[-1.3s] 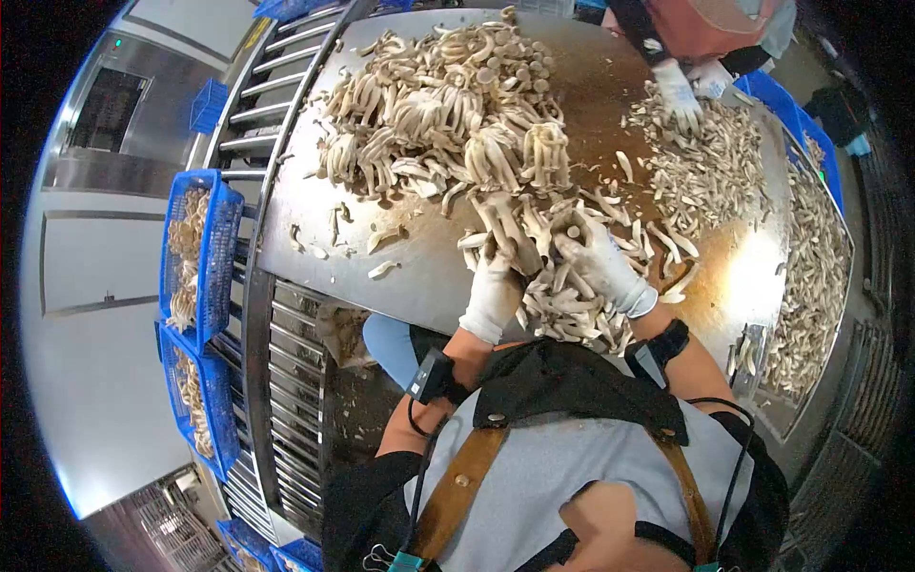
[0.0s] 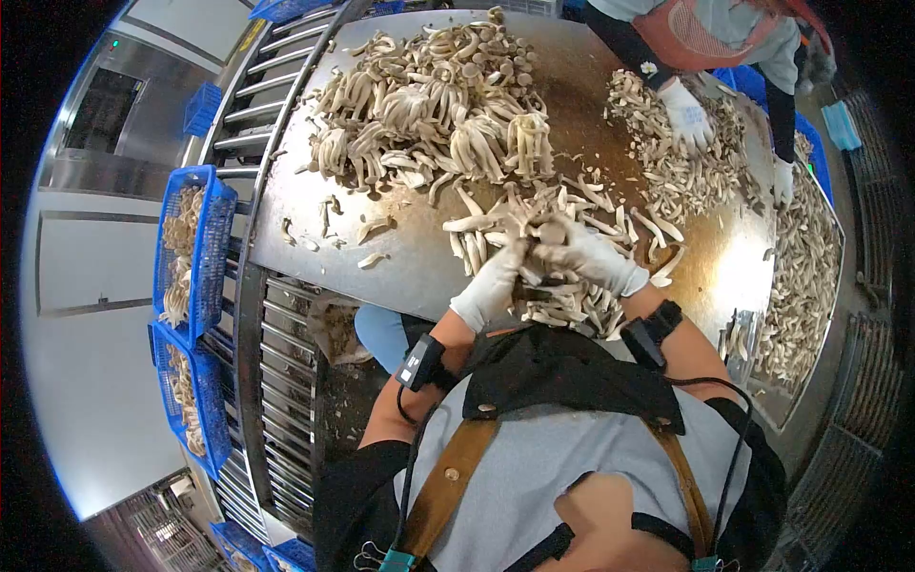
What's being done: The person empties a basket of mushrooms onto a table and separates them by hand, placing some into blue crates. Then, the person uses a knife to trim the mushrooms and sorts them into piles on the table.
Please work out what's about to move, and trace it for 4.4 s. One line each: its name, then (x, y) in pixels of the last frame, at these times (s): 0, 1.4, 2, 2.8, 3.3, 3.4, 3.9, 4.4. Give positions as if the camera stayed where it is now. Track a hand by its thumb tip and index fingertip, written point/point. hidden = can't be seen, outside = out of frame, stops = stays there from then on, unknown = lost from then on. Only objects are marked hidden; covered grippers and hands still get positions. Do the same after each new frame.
mushroom cluster with yellowish base: (529, 144) (554, 183) (534, 204) (539, 184) (548, 223) (555, 223) (561, 232) (548, 230)
left hand: (512, 235)/(526, 234) (538, 225)/(544, 219) (509, 221)/(522, 224) (542, 213)/(546, 196) (536, 233)/(553, 208) (548, 244)/(559, 217) (530, 240)/(558, 221) (532, 250)/(543, 223)
right hand: (538, 249)/(538, 224) (577, 195)/(579, 165) (696, 374)/(703, 350) (556, 218)/(562, 174) (661, 209)/(648, 195) (636, 226)/(628, 201) (703, 318)/(701, 295) (583, 262)/(579, 239)

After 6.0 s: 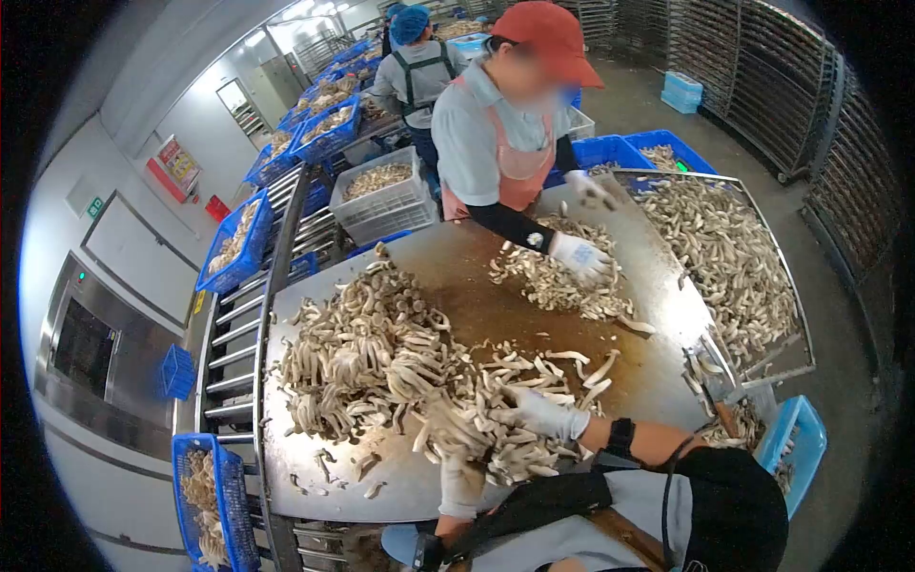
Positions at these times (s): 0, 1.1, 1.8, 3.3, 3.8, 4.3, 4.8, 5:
mushroom cluster with yellowish base: (462, 422) (491, 403) (470, 408) (443, 414) hidden hidden hidden hidden
large fan-shaped mushroom cluster: (417, 369) (417, 369) (417, 369) (417, 369) (417, 369) (408, 374) (452, 378) (444, 377)
left hand: (468, 451)/(459, 427) (491, 418)/(495, 402) (505, 417)/(502, 404) (458, 418)/(459, 413) (452, 400)/(450, 391) (408, 380)/(397, 371) (443, 416)/(438, 391) (420, 408)/(437, 380)
right hand: (490, 418)/(491, 399) (683, 427)/(694, 417) (531, 399)/(522, 396) (491, 403)/(488, 371) (469, 393)/(464, 377) (421, 363)/(407, 343) (463, 375)/(467, 347) (461, 387)/(459, 340)

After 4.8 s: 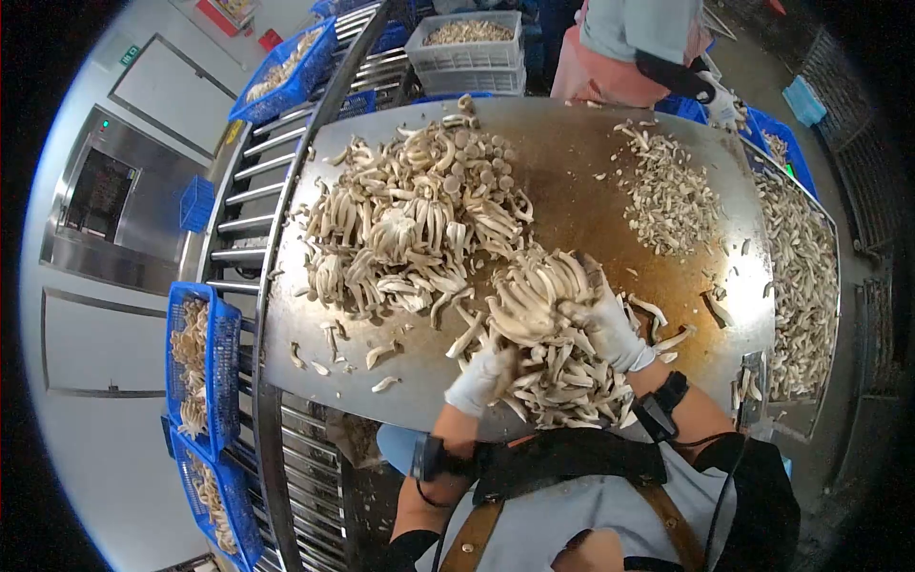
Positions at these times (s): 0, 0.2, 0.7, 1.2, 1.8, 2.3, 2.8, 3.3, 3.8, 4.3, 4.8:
large fan-shaped mushroom cluster: (536, 296) (538, 302) (552, 319) (565, 324) (558, 375) (555, 368) (543, 348) (565, 343) (556, 356) (569, 360) (550, 365)
left hand: (516, 346)/(509, 304) (499, 338)/(522, 297) (514, 348)/(536, 311) (527, 367)/(536, 314) (573, 419)/(564, 385) (569, 402)/(577, 379) (556, 375)/(561, 355) (574, 357)/(569, 328) (561, 365)/(575, 350) (589, 388)/(586, 357) (564, 398)/(556, 357)
right hand: (562, 306)/(568, 265) (568, 332)/(579, 264) (598, 361)/(602, 330) (709, 461)/(718, 419) (571, 395)/(572, 359) (584, 386)/(586, 359) (579, 378)/(586, 336) (585, 387)/(592, 340) (583, 405)/(587, 379) (664, 431)/(675, 391) (594, 381)/(588, 357)

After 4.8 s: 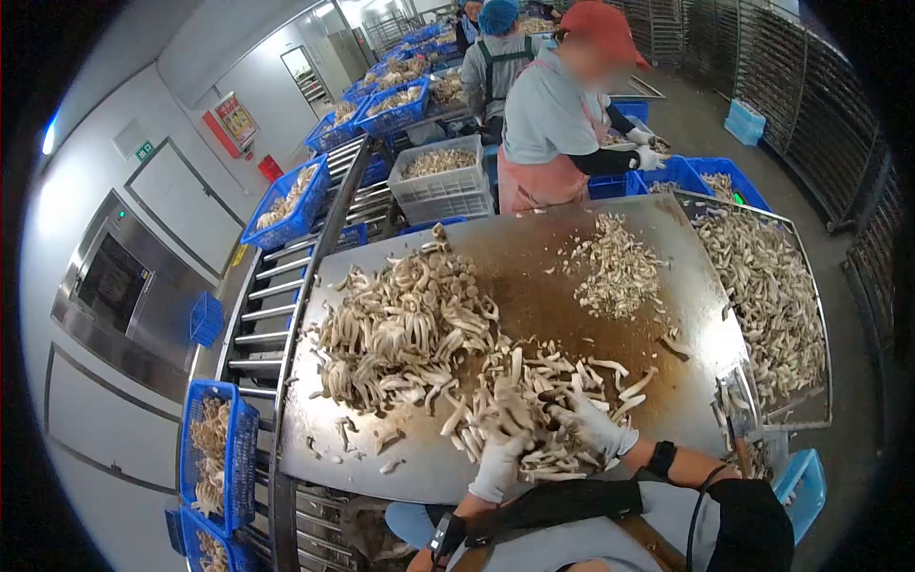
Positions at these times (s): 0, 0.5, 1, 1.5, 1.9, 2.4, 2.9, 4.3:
large fan-shaped mushroom cluster: (512, 412) (514, 402) (509, 380) (485, 392) (536, 411) (540, 413) (532, 406) (543, 387)
left hand: (526, 434)/(516, 406) (539, 430)/(518, 392) (518, 397)/(513, 383) (502, 406)/(507, 396) (561, 440)/(550, 404) (555, 445)/(552, 417) (542, 428)/(537, 402) (559, 410)/(560, 392)
right hand: (548, 416)/(544, 403) (552, 419)/(536, 405) (536, 416)/(532, 397) (641, 444)/(626, 423) (561, 437)/(562, 409) (556, 439)/(553, 399) (549, 416)/(544, 393) (553, 398)/(552, 382)

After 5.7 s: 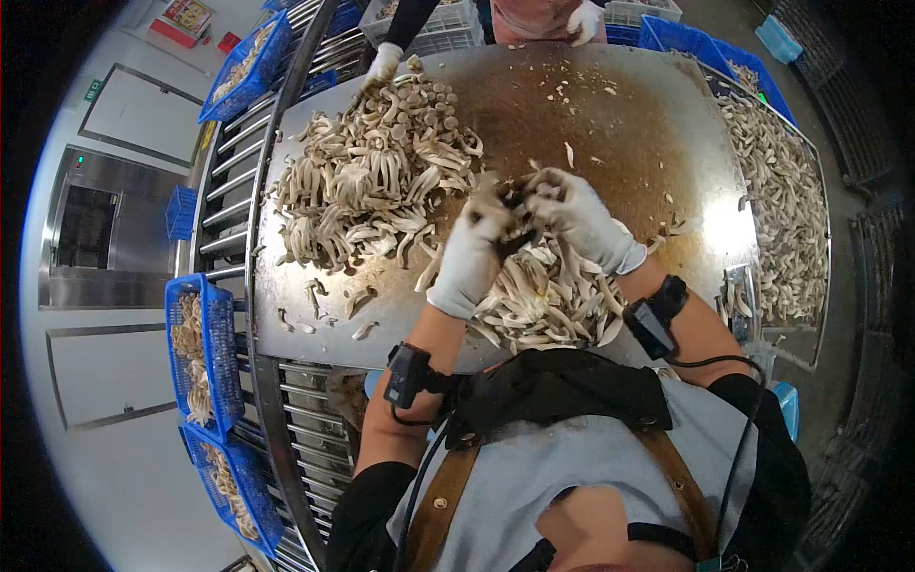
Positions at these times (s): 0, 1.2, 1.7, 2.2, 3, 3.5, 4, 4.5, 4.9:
long-stemmed mushroom cluster: hidden (480, 234) (446, 229) (441, 220) (439, 196) (444, 214) (469, 227) (472, 225) (461, 228)
left hand: (508, 217)/(510, 189) (444, 225)/(486, 207) (427, 228)/(461, 203) (459, 230)/(453, 201) (433, 213)/(446, 189) (416, 217)/(468, 193) (473, 246)/(478, 216) (451, 245)/(473, 210) (455, 254)/(463, 213)
right hand: (523, 208)/(518, 193) (587, 223)/(577, 206) (533, 245)/(520, 200) (495, 263)/(489, 230) (472, 265)/(470, 227) (512, 270)/(507, 259) (502, 250)/(498, 220) (494, 254)/(488, 220) (488, 266)/(482, 231)

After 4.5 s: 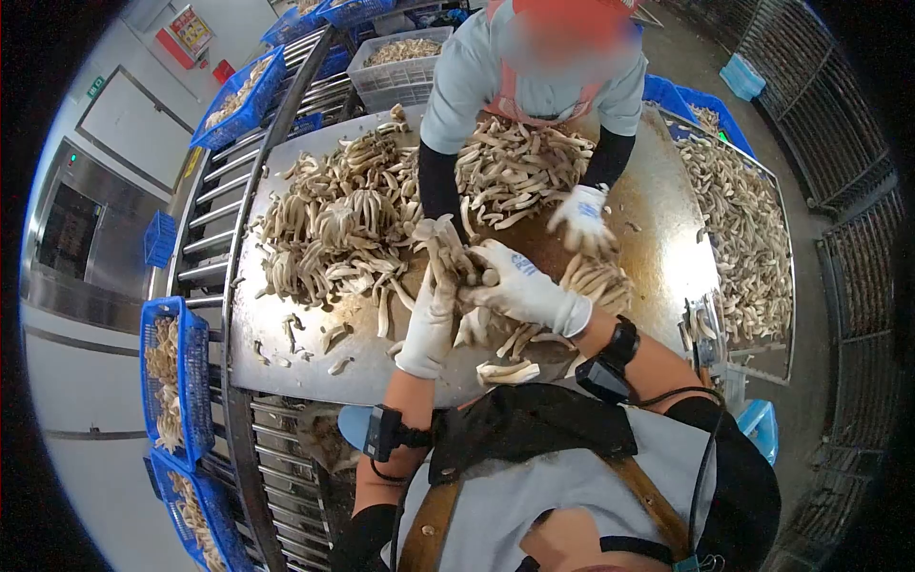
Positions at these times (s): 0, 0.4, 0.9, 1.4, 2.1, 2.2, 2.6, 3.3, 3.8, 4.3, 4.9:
long-stemmed mushroom cluster: (450, 255) (441, 257) (437, 258) (430, 268) (414, 221) (431, 215) (464, 230) (431, 268) (435, 245) (420, 251) (425, 272)
left hand: (433, 269)/(450, 243) (435, 278)/(442, 246) (447, 285)/(447, 257) (449, 284)/(443, 264) (432, 229)/(438, 213) (459, 232)/(453, 210) (479, 259)/(475, 235) (472, 285)/(460, 254) (462, 262)/(455, 250) (448, 264)/(445, 255) (436, 267)/(453, 265)
right hand: (469, 281)/(464, 250) (465, 290)/(459, 260) (471, 286)/(465, 266) (469, 309)/(456, 277) (513, 287)/(497, 254) (492, 239)/(481, 198) (483, 253)/(480, 219) (490, 268)/(478, 248) (476, 257)/(469, 235) (481, 257)/(482, 226) (477, 260)/(475, 246)

